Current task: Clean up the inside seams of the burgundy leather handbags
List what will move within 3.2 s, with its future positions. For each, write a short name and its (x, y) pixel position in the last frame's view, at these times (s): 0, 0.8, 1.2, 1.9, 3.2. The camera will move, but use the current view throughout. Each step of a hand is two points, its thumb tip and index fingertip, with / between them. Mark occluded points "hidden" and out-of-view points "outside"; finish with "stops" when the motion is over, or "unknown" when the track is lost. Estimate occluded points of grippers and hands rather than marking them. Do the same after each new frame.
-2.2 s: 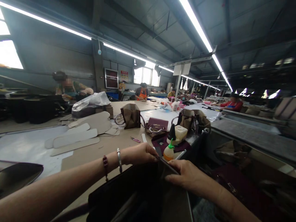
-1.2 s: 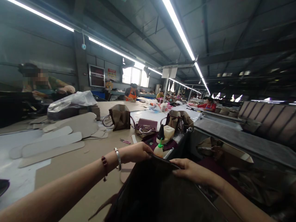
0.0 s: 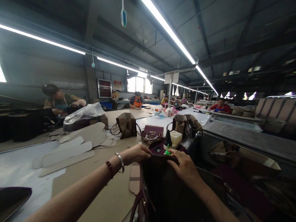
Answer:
burgundy handbag with dark lining: (164, 191) (158, 191) (160, 191) (155, 196) (164, 196)
right hand: (170, 159)/(168, 153) (164, 158)/(163, 159) (167, 159)/(165, 160) (158, 162)/(160, 164) (171, 169)/(171, 173)

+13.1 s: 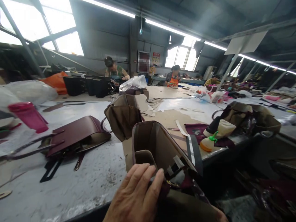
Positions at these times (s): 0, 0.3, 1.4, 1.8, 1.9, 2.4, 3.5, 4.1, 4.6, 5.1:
burgundy handbag with gold zipper pull: (164, 170) (163, 176) (147, 180) (148, 173) (149, 173) (142, 170) (147, 155) (146, 153) (146, 151) (145, 150)
left hand: (154, 191)/(162, 175) (161, 193)/(165, 189) unknown

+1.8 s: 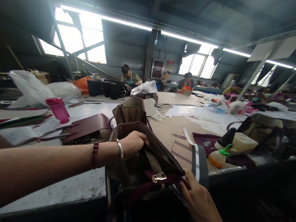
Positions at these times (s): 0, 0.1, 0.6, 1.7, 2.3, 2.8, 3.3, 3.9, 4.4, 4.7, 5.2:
burgundy handbag with gold zipper pull: (143, 173) (144, 172) (136, 166) (143, 153) (144, 152) (143, 149) (143, 148) (145, 151) (145, 151) (142, 152) (146, 152)
left hand: (140, 148)/(149, 149) (145, 151)/(153, 150) (151, 163)/(153, 162) (154, 136)/(153, 140) unknown
right hand: (178, 178)/(177, 173) (180, 179)/(176, 165) (168, 162)/(164, 153) (168, 146)/(163, 142) (165, 142)/(165, 146) (165, 140)/(163, 146) (165, 140)/(163, 145) (167, 142)/(165, 145) (168, 143)/(167, 144) (168, 144)/(165, 146) (172, 146)/(169, 146)

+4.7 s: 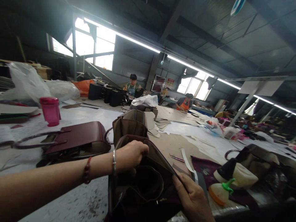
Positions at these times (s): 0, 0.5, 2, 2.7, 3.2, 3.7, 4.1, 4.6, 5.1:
burgundy handbag with gold zipper pull: (143, 184) (148, 183) (149, 180) (149, 177) (144, 175) (145, 172) stops
left hand: (142, 155)/(148, 158) (160, 171)/(155, 169) (162, 153)/(158, 157) (163, 152)/(161, 157) (154, 148)/(149, 151) (154, 148)/(150, 149) (153, 147)/(150, 149) (152, 149)/(150, 151) (146, 141)/(144, 146)
right hand: (175, 178)/(170, 177) (179, 180)/(173, 177) (176, 179)/(171, 170) (170, 162)/(171, 172) (168, 165)/(167, 173) unknown

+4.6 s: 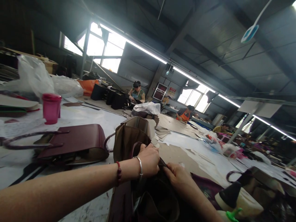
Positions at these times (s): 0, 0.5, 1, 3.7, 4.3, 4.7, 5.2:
burgundy handbag with gold zipper pull: (146, 192) (145, 194) (145, 190) outside (151, 209) (151, 203) (153, 201)
left hand: (157, 166)/(154, 168) (151, 156)/(148, 161) (151, 154)/(148, 157) (139, 201)/(147, 198) (141, 185)/(149, 179) (146, 181)/(150, 180) (151, 178)/(156, 173)
right hand: (164, 166)/(164, 176) (166, 172)/(165, 180) (164, 168)/(159, 170) outside/(159, 209) (153, 181)/(151, 188) (155, 175)/(154, 183) (155, 176)/(155, 183)

